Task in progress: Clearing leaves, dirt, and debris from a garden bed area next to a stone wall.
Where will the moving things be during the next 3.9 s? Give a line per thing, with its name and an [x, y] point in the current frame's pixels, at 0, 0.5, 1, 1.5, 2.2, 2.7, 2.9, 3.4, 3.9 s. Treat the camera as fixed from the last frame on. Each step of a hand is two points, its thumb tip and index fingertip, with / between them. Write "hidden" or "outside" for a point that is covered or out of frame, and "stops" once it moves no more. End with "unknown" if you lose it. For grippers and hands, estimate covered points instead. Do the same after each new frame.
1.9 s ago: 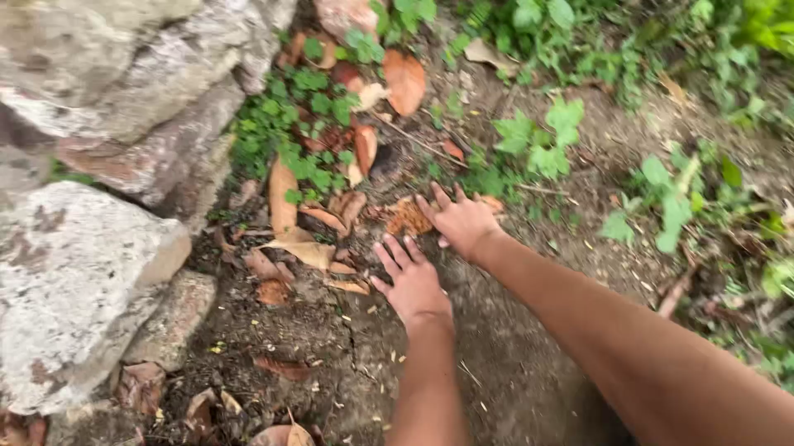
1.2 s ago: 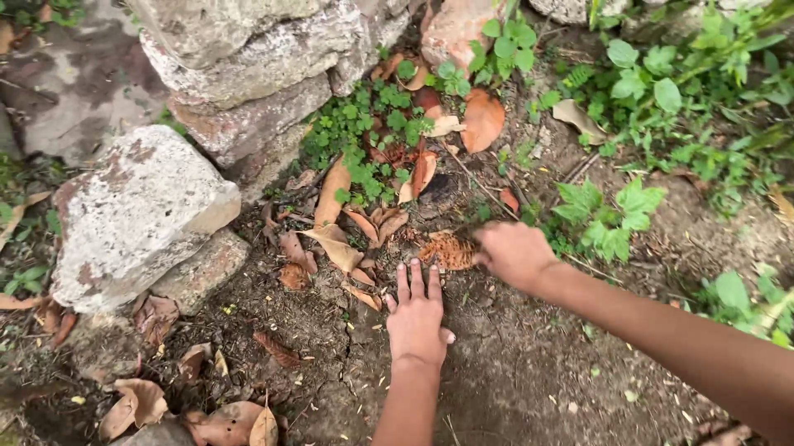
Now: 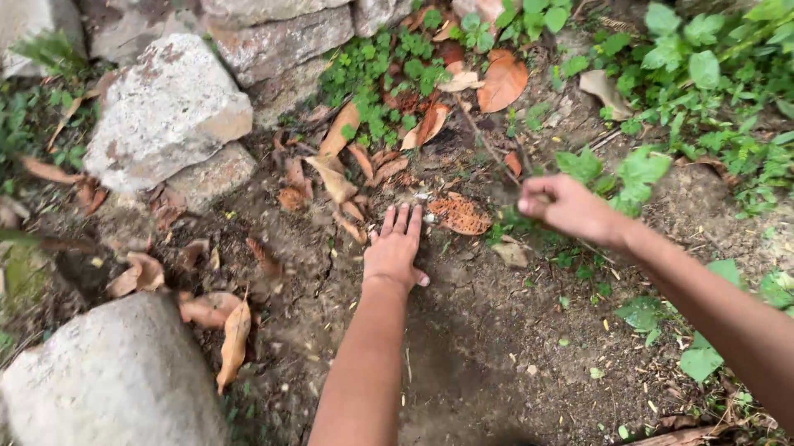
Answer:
speckled orange dry leaf: [459, 214] [459, 214] [462, 204] [600, 268] [622, 262] stops
left hand: [422, 284]/[416, 204] [424, 282]/[419, 198] [417, 279]/[417, 204] [421, 278]/[417, 202] [396, 230]/[391, 192] [396, 231]/[388, 188] [394, 227]/[390, 189] [394, 222]/[390, 185] [394, 218]/[388, 186]
right hand: [520, 202]/[529, 217] [596, 278]/[588, 273] [477, 221]/[473, 186] [544, 240]/[547, 244] [442, 198]/[439, 180] [464, 195]/[457, 174] [467, 188]/[462, 175] [570, 248]/[559, 240] [470, 224]/[487, 196]

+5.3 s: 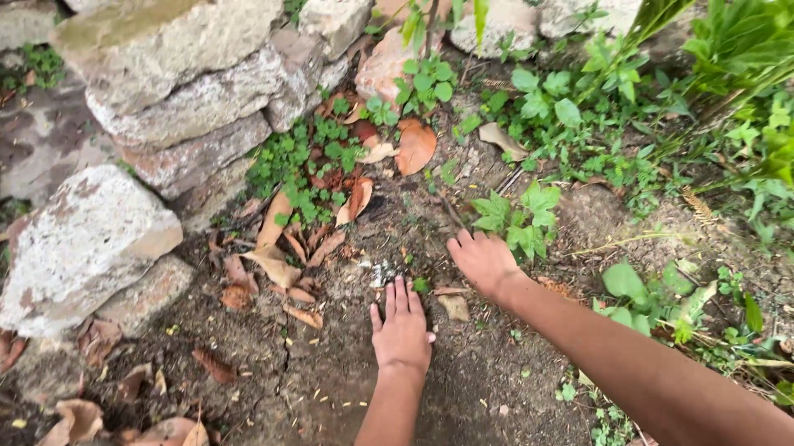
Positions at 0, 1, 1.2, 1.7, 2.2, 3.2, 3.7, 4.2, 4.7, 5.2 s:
green weed with broad lobed leaves: [519, 218] [519, 218] [519, 218] [519, 218] [519, 218] [623, 242] [736, 308] stops
left hand: [429, 338]/[407, 283] [395, 321]/[392, 283] [417, 314]/[403, 273] [402, 287]/[426, 241] [412, 282]/[421, 262] [418, 293]/[423, 281] [456, 311]/[465, 273] [458, 307]/[466, 270] [463, 307]/[454, 266] [459, 319]/[454, 268]
right hand: [469, 261]/[459, 244] [430, 292]/[424, 282] [429, 285]/[426, 275] [480, 295]/[487, 285] [494, 271]/[474, 247] [558, 254]/[558, 253] [482, 303]/[472, 245] [468, 255]/[486, 240] [483, 268]/[487, 265] [503, 251]/[501, 238]

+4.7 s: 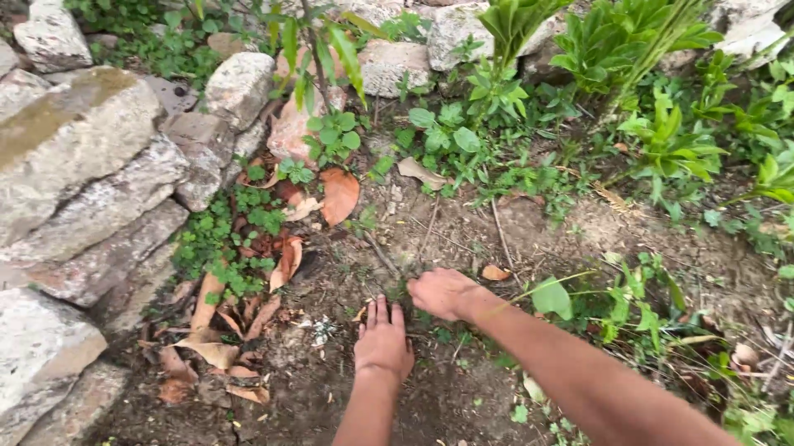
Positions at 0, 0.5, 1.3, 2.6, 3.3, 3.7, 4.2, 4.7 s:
left hand: [405, 343]/[392, 302] [404, 355]/[393, 305] [402, 352]/[389, 302] [405, 354]/[394, 304] [403, 352]/[391, 305] [390, 350]/[383, 319] [412, 342]/[400, 335] [404, 362]/[398, 359]
right hand: [418, 299]/[424, 295] [430, 280]/[426, 268] [470, 275]/[458, 256] [401, 274]/[407, 286] [425, 302]/[429, 264] [514, 295]/[513, 286] [462, 386]/[466, 354] [501, 335]/[502, 342]

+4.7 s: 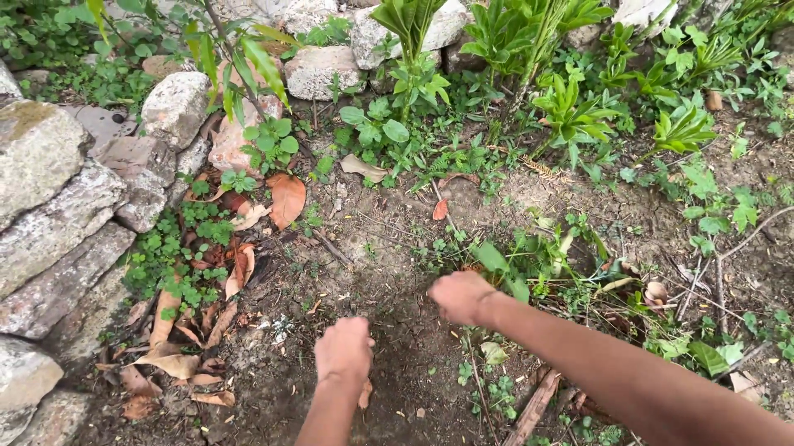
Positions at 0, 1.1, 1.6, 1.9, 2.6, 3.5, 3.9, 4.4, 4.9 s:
left hand: [365, 342]/[360, 341] [316, 315]/[315, 305] [361, 317]/[354, 302] [364, 324]/[370, 320] [343, 321]/[315, 284] [353, 332]/[319, 293] [336, 346]/[317, 293] [326, 343]/[315, 292] [324, 317]/[320, 295]
right hand: [454, 306]/[456, 313] [389, 303]/[382, 289] [412, 288]/[398, 278] [423, 251]/[412, 233] [390, 256]/[381, 246] [357, 229]/[357, 202] [352, 260]/[347, 235] [357, 267]/[353, 241] [358, 267]/[354, 241]

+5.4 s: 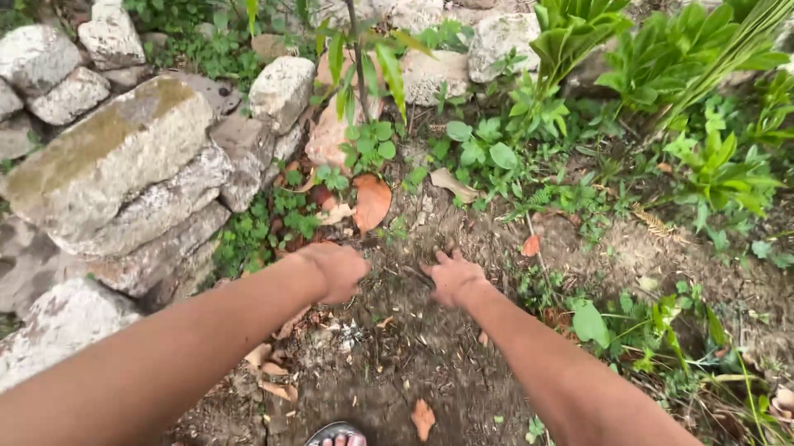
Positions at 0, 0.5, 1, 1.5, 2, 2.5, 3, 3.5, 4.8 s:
left hand: [350, 289]/[349, 276] [292, 292]/[282, 246] [259, 274]/[259, 265] [258, 268]/[265, 255] [257, 238]/[259, 240] [253, 266]/[239, 239] [255, 275]/[250, 242] [248, 271]/[245, 255] [279, 247]/[282, 239]
right hand: [433, 296]/[421, 262] [416, 275]/[414, 250] [343, 258]/[342, 255] [283, 263]/[268, 245] [292, 253]/[279, 250] [308, 240]/[307, 246] [466, 250]/[486, 220] [269, 276]/[260, 238] [290, 267]/[286, 227]

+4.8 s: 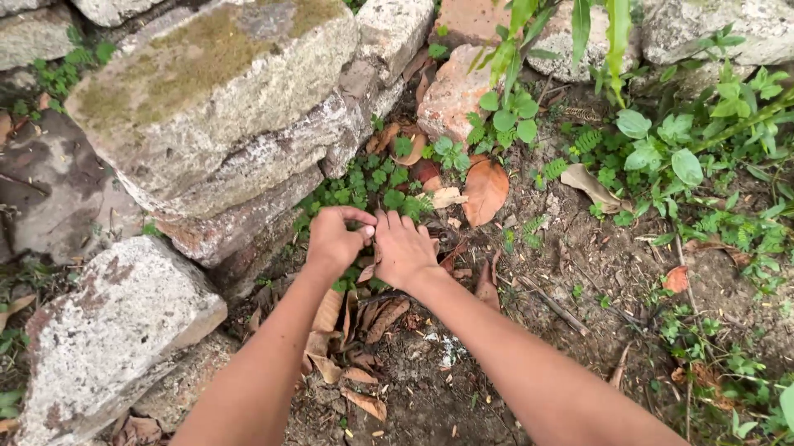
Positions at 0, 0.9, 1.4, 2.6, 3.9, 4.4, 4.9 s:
curled orange and cream leaf: [430, 257] [430, 257] [418, 272] hidden [424, 260] stops
left hand: [368, 236]/[371, 225] [380, 184]/[386, 179] [337, 230]/[339, 228] [332, 246]/[337, 224] [273, 352]/[263, 301] [253, 340]/[260, 286] [228, 342]/[236, 304]
right hand: [380, 263]/[381, 211] [337, 303]/[338, 257] [434, 253]/[428, 250] [417, 247]/[411, 198] [299, 286]/[280, 268] [338, 285]/[317, 284] [287, 335]/[268, 327]

